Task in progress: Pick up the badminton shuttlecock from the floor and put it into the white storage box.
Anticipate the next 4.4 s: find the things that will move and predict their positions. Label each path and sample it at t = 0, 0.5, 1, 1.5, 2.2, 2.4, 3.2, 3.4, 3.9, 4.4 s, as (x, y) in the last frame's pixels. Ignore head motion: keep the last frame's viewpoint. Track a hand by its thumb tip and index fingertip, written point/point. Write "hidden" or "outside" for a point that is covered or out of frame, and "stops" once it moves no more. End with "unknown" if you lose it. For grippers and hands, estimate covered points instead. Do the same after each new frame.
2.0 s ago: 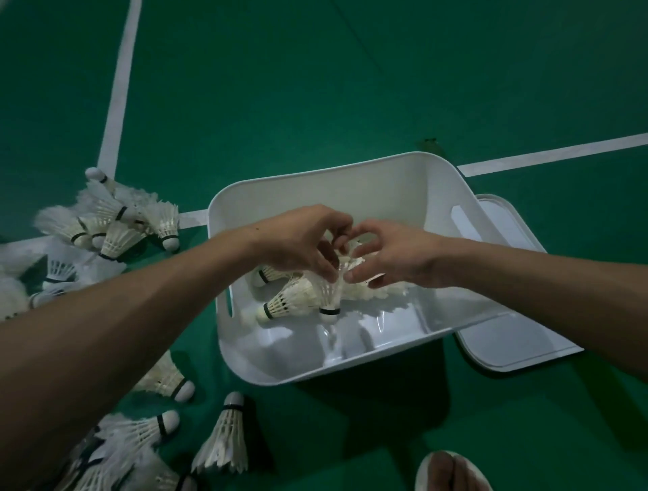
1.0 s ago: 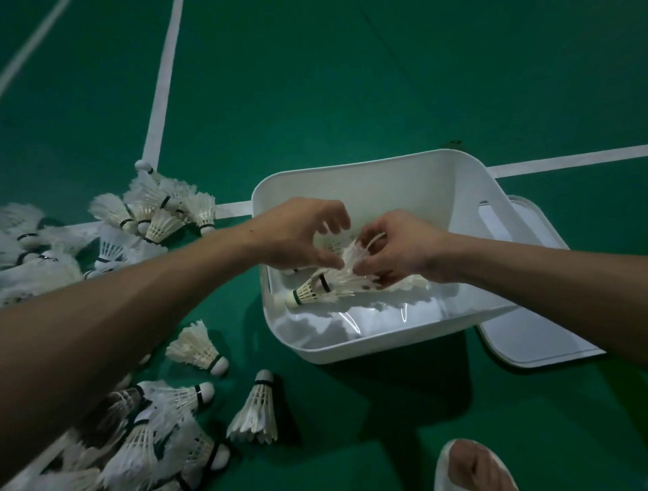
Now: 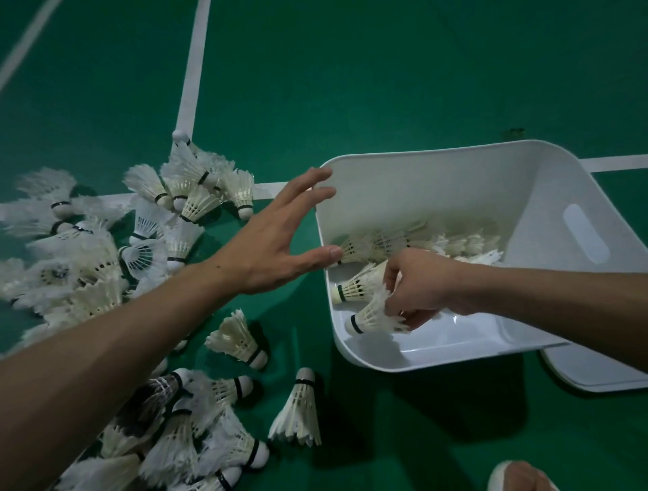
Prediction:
white feather shuttlecock: (371, 317) (373, 328) (372, 339) (382, 342) stops
white feather shuttlecock: (298, 410) (298, 410) (298, 410) (298, 410) (298, 410) (298, 410) (287, 425) (277, 397) (250, 271) (461, 239)
white feather shuttlecock: (238, 340) (238, 340) (238, 340) (238, 340) (238, 340) (238, 340) (241, 355) (236, 333) (198, 151) (406, 140)
white feather shuttlecock: (222, 392) (222, 392) (222, 392) (222, 392) (222, 392) (222, 392) (222, 392) (217, 381) (214, 222) (400, 214)
left hand: (342, 249)/(338, 189) (344, 246)/(340, 189) (345, 247)/(339, 191) (342, 250)/(338, 192) (249, 303)/(242, 261) (237, 334)/(238, 297) (208, 403)/(249, 342) (207, 376)/(239, 318) (194, 217)/(185, 136) (387, 207)/(400, 125)
right hand: (391, 310)/(387, 295) (388, 323)/(383, 305) (389, 342)/(387, 317) (375, 329)/(395, 308) (222, 346)/(227, 317) (217, 400)/(212, 376) (264, 451)/(268, 414) (246, 427)/(260, 397) (187, 318)/(235, 259) (455, 264)/(461, 224)

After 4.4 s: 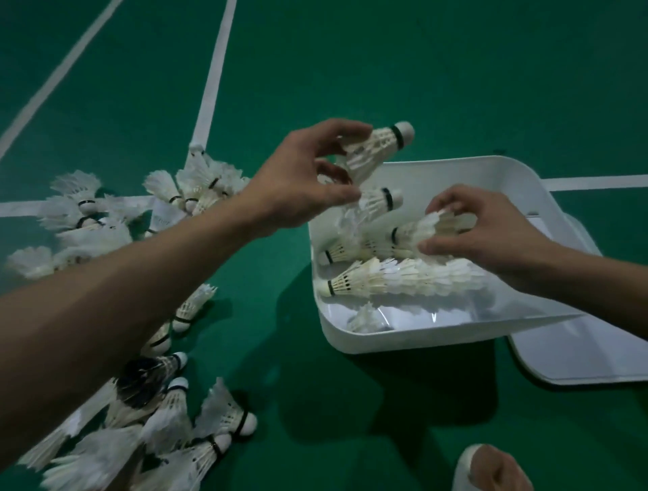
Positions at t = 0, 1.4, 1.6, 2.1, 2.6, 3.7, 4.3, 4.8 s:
white feather shuttlecock: (425, 232) (380, 316) (382, 310) stops
white feather shuttlecock: (377, 148) (392, 194) (385, 201) (400, 192) (384, 207) (388, 206) (388, 208) (400, 219)
white feather shuttlecock: (371, 207) (379, 242) (375, 250) (404, 240) (442, 275) (414, 301) (419, 304) (404, 314)
left hand: (359, 200)/(370, 135) (372, 237)/(393, 179) (372, 240)/(391, 184) (393, 236)/(402, 178) (381, 216)/(391, 191) (382, 213)/(396, 192) (383, 216)/(397, 193) (392, 220)/(407, 207)
right hand: (419, 252)/(425, 219) (381, 334)/(382, 307) (400, 320)/(395, 294) (415, 241)/(411, 236) (422, 273)/(407, 247) (408, 327)/(402, 292) (422, 316)/(419, 291) (407, 335)/(404, 304)

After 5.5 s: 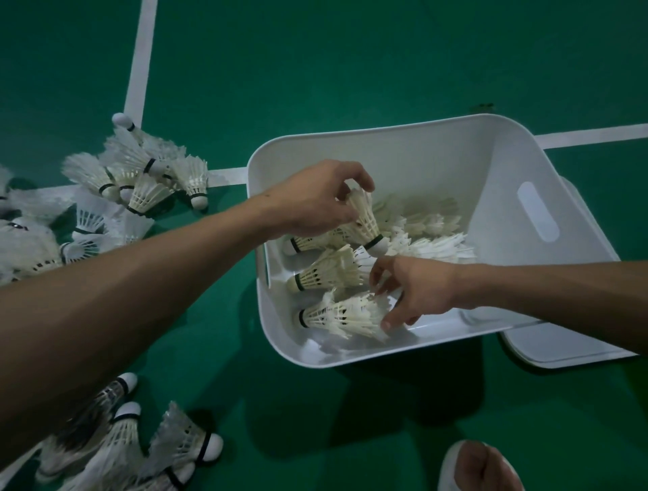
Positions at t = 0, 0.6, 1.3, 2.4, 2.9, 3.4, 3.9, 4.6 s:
white feather shuttlecock: (363, 223) (366, 230) (372, 258) (404, 311) (397, 311) (401, 315) (391, 319) (396, 313)
left hand: (360, 213)/(376, 189) (364, 224)/(370, 191) (377, 252)/(399, 235) (323, 322)/(352, 295) (336, 331)/(353, 299) (341, 333)/(346, 308) (341, 333)/(349, 305) (329, 244)/(330, 214)
right hand: (382, 330)/(372, 291) (380, 331)/(369, 294) (405, 280)/(391, 236) (420, 332)/(397, 293) (410, 335)/(397, 295) (416, 330)/(402, 302) (400, 340)/(394, 301) (366, 274)/(369, 227)

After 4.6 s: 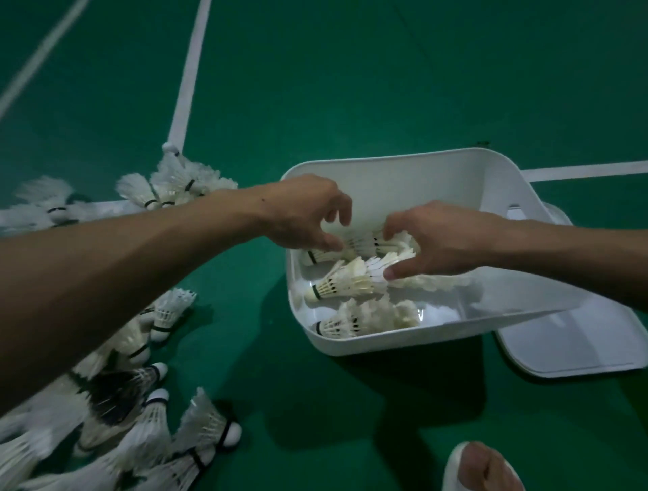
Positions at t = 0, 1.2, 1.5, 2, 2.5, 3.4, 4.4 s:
white feather shuttlecock: (170, 312) (170, 312) (172, 309) (202, 261) (268, 163) (464, 285) (429, 315)
white feather shuttlecock: hidden (130, 332) (124, 327) (139, 294) (203, 204) (403, 249) (391, 259)
white feather shuttlecock: hidden (130, 296) (126, 291) (142, 264) (188, 160) (398, 219) (388, 232)
left hand: (349, 246)/(349, 223) (132, 323)/(142, 281) (140, 311)/(141, 265) (147, 287)/(152, 240) (211, 194)/(219, 151) (395, 251)/(416, 204) (384, 262)/(404, 219)
right hand: (379, 272)/(381, 236) (148, 313)/(149, 274) (164, 309)/(153, 274) (199, 250)/(177, 228) (277, 152)/(267, 131) (474, 280)/(463, 267) (433, 313)/(429, 294)

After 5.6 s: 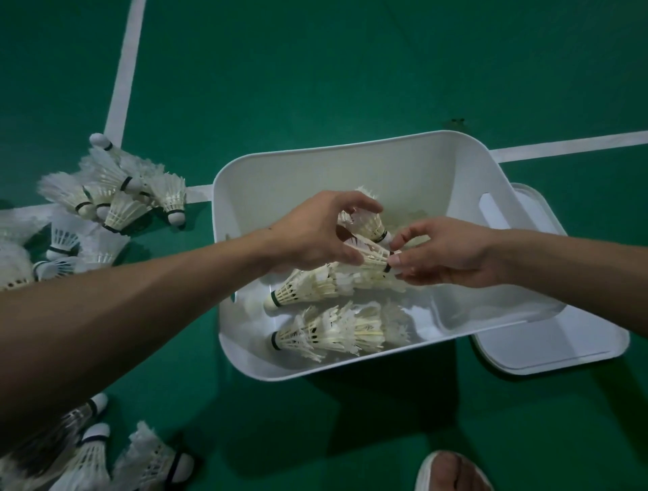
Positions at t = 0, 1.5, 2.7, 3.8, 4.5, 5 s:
white feather shuttlecock: (372, 257) (426, 312) (424, 315) (408, 321) stops
white feather shuttlecock: (366, 220) (361, 239) (361, 239) (386, 249) (440, 267) (438, 283)
left hand: (367, 261)/(384, 207) (367, 245)/(376, 222) (361, 241)/(376, 221) (382, 240)/(391, 212) (394, 310)/(419, 282) (367, 351)/(415, 300)
right hand: (390, 270)/(387, 251) (421, 326)/(414, 298) (426, 318)/(414, 300) (425, 278)/(420, 260) (432, 262)/(414, 244) (434, 287)/(428, 262)

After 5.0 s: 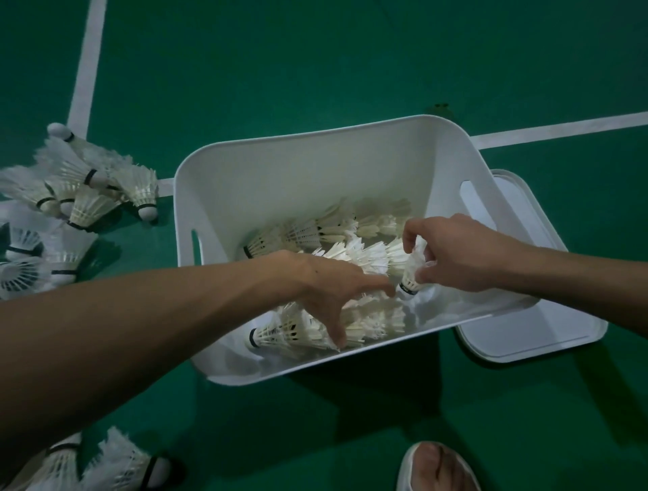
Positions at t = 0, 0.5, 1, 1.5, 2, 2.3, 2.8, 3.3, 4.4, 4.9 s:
white feather shuttlecock: (414, 272) (424, 286) (414, 299) (401, 304) (398, 305) (397, 305) (397, 305) (397, 305) hidden hidden
bunch of white shuttlecocks: (48, 243) (48, 243) (48, 243) (48, 243) (48, 243) (48, 243) (48, 243) (48, 243) (53, 254) (70, 264)
left hand: (345, 343)/(394, 290) (341, 336)/(395, 296) (340, 326)/(385, 277) (299, 328)/(360, 291) (306, 310)/(345, 284) (315, 313)/(343, 286) (298, 253)/(305, 226) (47, 209)/(51, 183) (7, 273)/(35, 218) (43, 254)/(66, 216)
right hand: (412, 276)/(405, 251) (425, 290)/(419, 264) (412, 297)/(404, 281) (411, 305)/(391, 284) (408, 306)/(389, 285) (404, 303)/(395, 275) (352, 256)/(351, 216) (116, 181)/(117, 134) (89, 209)/(70, 184) (125, 202)/(99, 171)

